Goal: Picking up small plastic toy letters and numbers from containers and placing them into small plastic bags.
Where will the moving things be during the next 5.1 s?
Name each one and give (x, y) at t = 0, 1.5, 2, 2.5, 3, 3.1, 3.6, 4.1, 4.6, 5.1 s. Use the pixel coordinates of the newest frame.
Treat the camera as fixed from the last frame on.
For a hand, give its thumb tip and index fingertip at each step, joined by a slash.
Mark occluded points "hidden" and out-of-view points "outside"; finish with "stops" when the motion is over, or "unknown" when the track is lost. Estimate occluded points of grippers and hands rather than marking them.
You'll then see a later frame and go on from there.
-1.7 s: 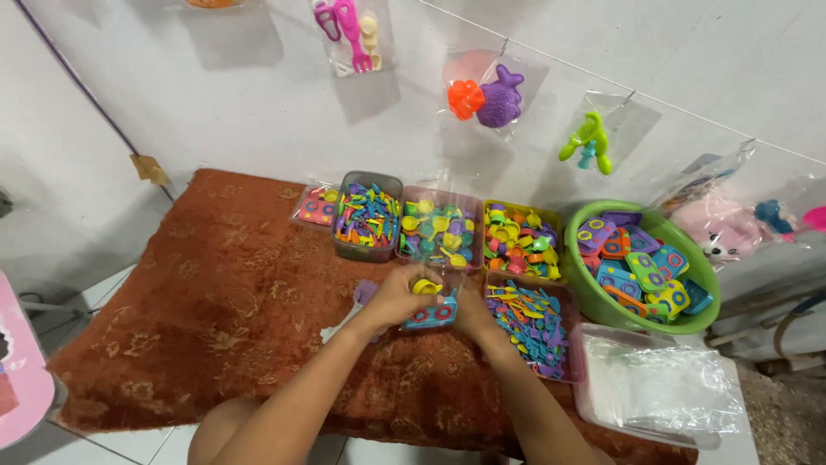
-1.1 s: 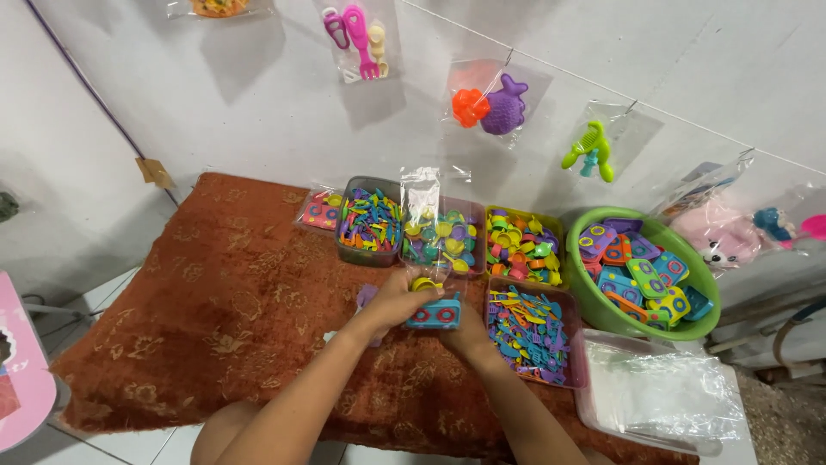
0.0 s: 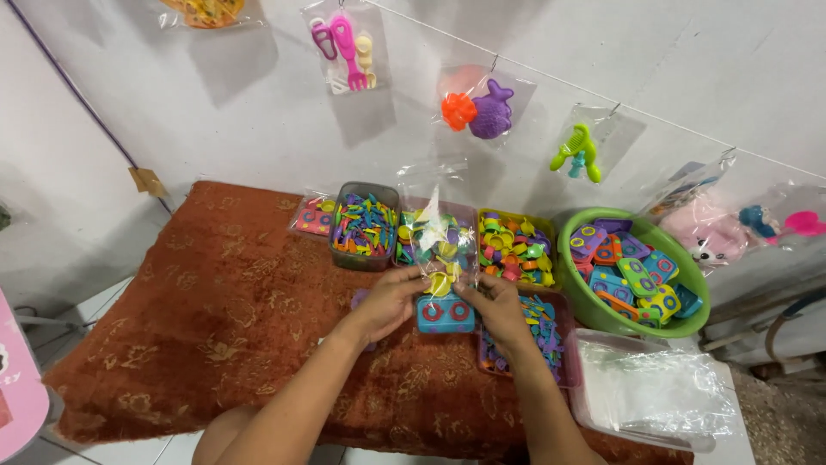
clear plastic bag with blue toy stove and yellow pan: (443, 279) (446, 286) (440, 289) (432, 290) (431, 303) (431, 304) (440, 325) (439, 336) (439, 332) (444, 326)
small teal toy pan: hidden hidden (485, 295) (474, 307) (466, 317) (465, 308) (519, 258) (503, 269) (485, 286) (473, 282)
left hand: (433, 281)/(443, 268) (453, 298)/(448, 271) (445, 280)/(448, 273) (434, 268)/(437, 261) (444, 281)/(450, 275) (442, 283)/(449, 274) (457, 323)/(458, 312) (467, 328)/(472, 326) (466, 321)/(470, 315) (465, 316)/(473, 307)
right hand: (455, 284)/(457, 280) (453, 285)/(458, 281) (444, 292)/(450, 289) (463, 285)/(454, 270) (463, 302)/(468, 297) (468, 295)/(472, 290) (527, 251)/(535, 246) (510, 254)/(518, 251) (488, 275)/(495, 269) (478, 287)/(480, 275)

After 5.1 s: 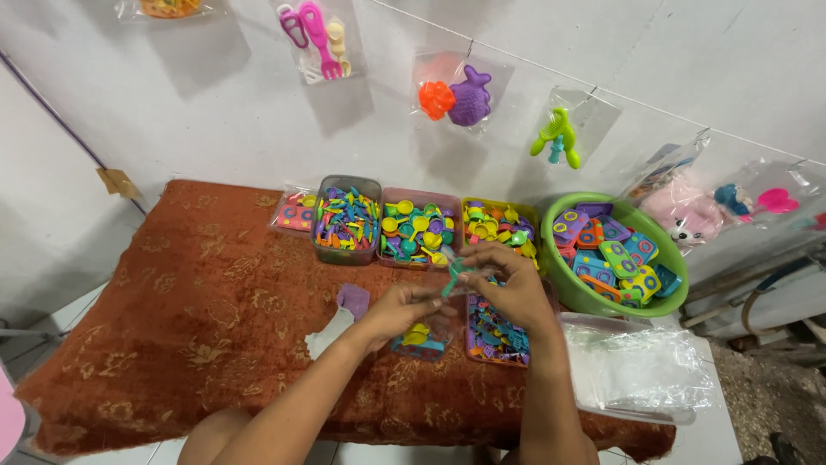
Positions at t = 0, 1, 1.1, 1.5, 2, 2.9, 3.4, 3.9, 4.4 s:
clear plastic bag with blue toy stove and yellow pan: (429, 316) (435, 319) (437, 317) (430, 304) (411, 273) (409, 277) (411, 273) (416, 272) (425, 279)
small teal toy pan: (456, 271) (469, 282) (468, 297) (452, 288) (422, 247) (412, 272) (418, 267) (428, 273) (435, 280)
left hand: (449, 305)/(457, 296) (452, 302)/(459, 299) (452, 302)/(461, 299) (441, 277)/(453, 277) (400, 243)/(412, 246) (417, 251)/(415, 238) (416, 259)/(411, 257) (422, 265)/(416, 256) (422, 283)/(422, 263)
right hand: (461, 276)/(463, 264) (476, 254)/(472, 256) (476, 255)/(472, 257) (455, 275)/(456, 257) (432, 294)/(429, 275) (427, 290)/(425, 274) (430, 286)/(428, 269) (429, 282)/(429, 267) (435, 266)/(436, 259)

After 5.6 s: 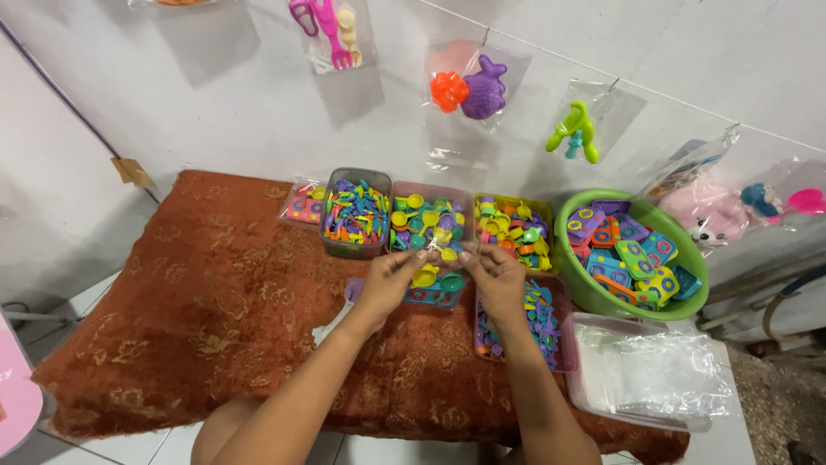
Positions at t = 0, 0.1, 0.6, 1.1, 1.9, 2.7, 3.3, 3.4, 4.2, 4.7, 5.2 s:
clear plastic bag with blue toy stove and yellow pan: (436, 267) (434, 263) (433, 263) (433, 263) (434, 263) (439, 263) (438, 266) (438, 266) (447, 273) (437, 254) (438, 250)
small teal toy pan: (450, 283) (447, 277) (446, 276) (444, 273) (448, 277) (452, 276) (449, 272) (449, 271) (462, 269) (454, 246) (453, 239)
left hand: (426, 250)/(433, 251) (427, 248)/(430, 246) (419, 240)/(425, 243) (416, 242)/(420, 241) (418, 245)/(420, 246) (412, 249)/(403, 236) (416, 256)/(416, 246) (416, 256)/(415, 250) (438, 277)/(434, 257) (431, 263)/(417, 235) (432, 266)/(414, 233)
right hand: (460, 251)/(464, 244) (465, 251)/(465, 245) (455, 257)/(456, 251) (454, 267)/(459, 251) (466, 255)/(467, 246) (473, 252)/(482, 235) (465, 259)/(467, 250) (469, 257)/(466, 250) (479, 255)/(486, 234) (453, 281)/(460, 257) (450, 271)/(455, 251)

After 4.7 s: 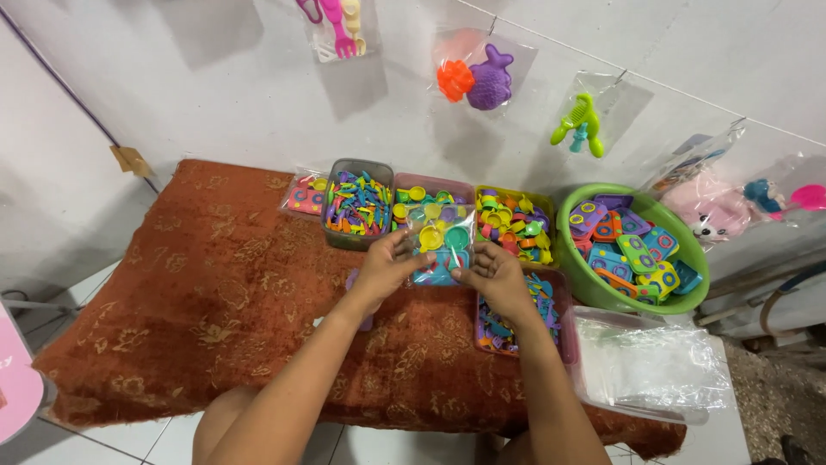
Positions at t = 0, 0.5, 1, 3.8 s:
clear plastic bag with blue toy stove and yellow pan: (440, 247) (440, 242) (312, 162) (322, 184)
small teal toy pan: (457, 239) (456, 232) (326, 138) (338, 174)
left hand: (434, 255)/(420, 227) (435, 259)/(417, 225) (311, 169)/(289, 152) unknown
right hand: (455, 274)/(463, 250) (453, 264)/(458, 243) (459, 262)/(462, 242) (457, 325)/(469, 319)

